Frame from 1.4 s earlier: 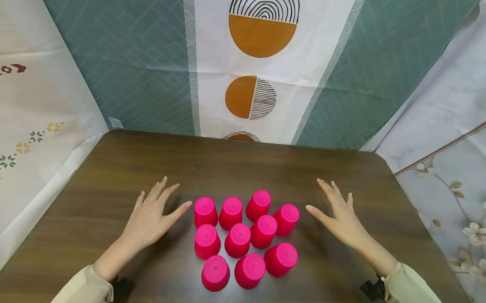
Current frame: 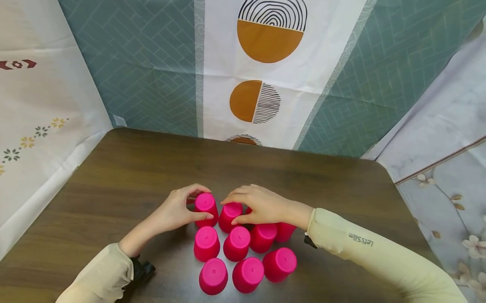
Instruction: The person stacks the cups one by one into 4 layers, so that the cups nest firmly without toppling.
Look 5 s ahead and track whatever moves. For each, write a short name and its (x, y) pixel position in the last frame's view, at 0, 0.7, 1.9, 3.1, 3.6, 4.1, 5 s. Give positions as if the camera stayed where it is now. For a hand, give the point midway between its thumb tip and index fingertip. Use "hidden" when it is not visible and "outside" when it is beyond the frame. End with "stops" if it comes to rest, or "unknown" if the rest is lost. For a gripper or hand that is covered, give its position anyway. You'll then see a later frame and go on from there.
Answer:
pink plastic cup: (206, 209) (226, 168) (222, 166) (222, 168) (222, 168) stops
pink plastic cup: (231, 216) (233, 218) (233, 218) (240, 193) (250, 170) (240, 168) (238, 166)
left hand: (209, 205) (226, 160) (223, 159) stops
right hand: (226, 216) (228, 218) (227, 216) (238, 190) (251, 161) (240, 162) (237, 163)

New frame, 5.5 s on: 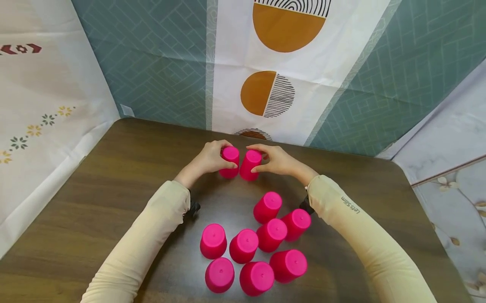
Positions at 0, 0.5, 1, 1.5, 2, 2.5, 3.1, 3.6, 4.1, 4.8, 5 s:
pink plastic cup: (229, 162) (247, 167) stops
pink plastic cup: (251, 165) (274, 172) stops
pink plastic cup: (267, 207) (267, 207) (267, 207) (267, 207) (267, 207) (269, 208) (279, 187) (279, 172) (274, 169) stops
left hand: (232, 157) (233, 156) (233, 156) (257, 160) (276, 201) (273, 205) (283, 181) (282, 165) (278, 163) stops
right hand: (247, 159) (264, 156) (283, 175) (295, 200) (299, 217) (295, 222) stops

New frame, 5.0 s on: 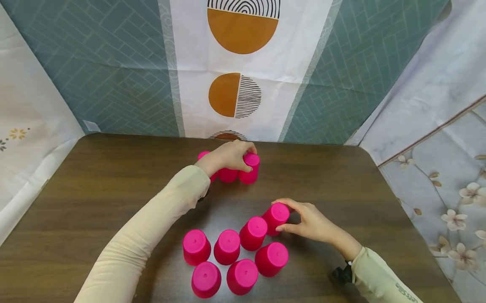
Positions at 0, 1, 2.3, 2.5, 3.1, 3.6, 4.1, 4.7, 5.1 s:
pink plastic cup: (276, 218) (276, 173) (269, 170) stops
pink plastic cup: (197, 247) (197, 247) (197, 247) (197, 247) (197, 247) (197, 247) (197, 247) (195, 245) (196, 204)
left hand: (251, 162) (251, 163) (250, 163) (250, 163) (245, 159) (206, 211) (194, 246) (193, 244) (191, 201)
right hand: (274, 217) (275, 170) (267, 167) (267, 167) (277, 160) (264, 199) (245, 226) (223, 247) (222, 249)

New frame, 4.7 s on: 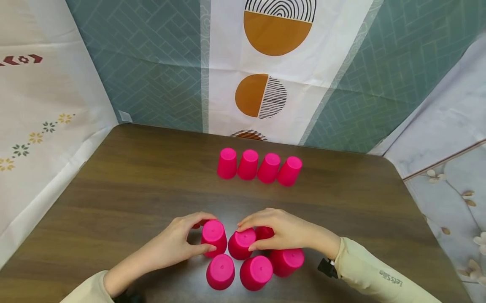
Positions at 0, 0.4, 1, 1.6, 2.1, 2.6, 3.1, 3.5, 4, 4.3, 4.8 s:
pink plastic cup: (214, 237) (218, 198) (232, 160) (236, 141) stops
pink plastic cup: (242, 243) (243, 243) (244, 241) (243, 242) (243, 241) (243, 241) (243, 241) (242, 241) (244, 237) (245, 223) (269, 177)
left hand: (215, 235) (215, 194) (229, 154) (234, 136) (236, 134) (240, 134) (238, 134) (235, 137) (219, 181) (222, 235) (239, 270)
right hand: (243, 241) (242, 242) (243, 243) (242, 243) (243, 242) (243, 242) (242, 242) (241, 241) (243, 234) (250, 217) (275, 172)

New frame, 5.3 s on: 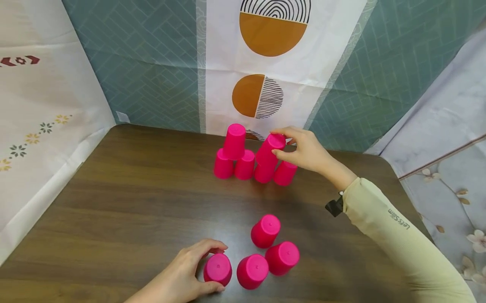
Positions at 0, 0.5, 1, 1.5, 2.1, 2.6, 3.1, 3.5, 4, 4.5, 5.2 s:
pink plastic cup: (270, 150) (265, 144) (263, 145) stops
pink plastic cup: (266, 231) (266, 231) (266, 231) (266, 231) (266, 231) (266, 231) (266, 231) (266, 231) (270, 233) (275, 221) (303, 167)
right hand: (270, 144) (267, 134) (264, 135) (261, 135) (261, 136) (276, 149) (274, 195) (267, 220) (264, 228) (271, 219) (302, 162)

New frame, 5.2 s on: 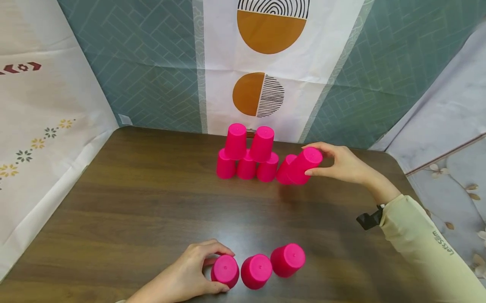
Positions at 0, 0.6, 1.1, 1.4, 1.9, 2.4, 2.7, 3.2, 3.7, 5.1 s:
pink plastic cup: (305, 166) (297, 141) (285, 146) stops
pink plastic cup: (225, 272) (225, 271) (226, 270) (225, 270) (225, 270) (225, 271) (221, 252) (217, 172) (236, 122) (251, 113)
left hand: (231, 273) (231, 274) (230, 273) (230, 273) (230, 273) (230, 272) (223, 245) (214, 164) (234, 104) (254, 96)
right hand: (304, 161) (296, 136) (284, 141) (283, 141) (283, 141) (286, 143) (303, 139) (294, 190) (258, 251) (254, 284)

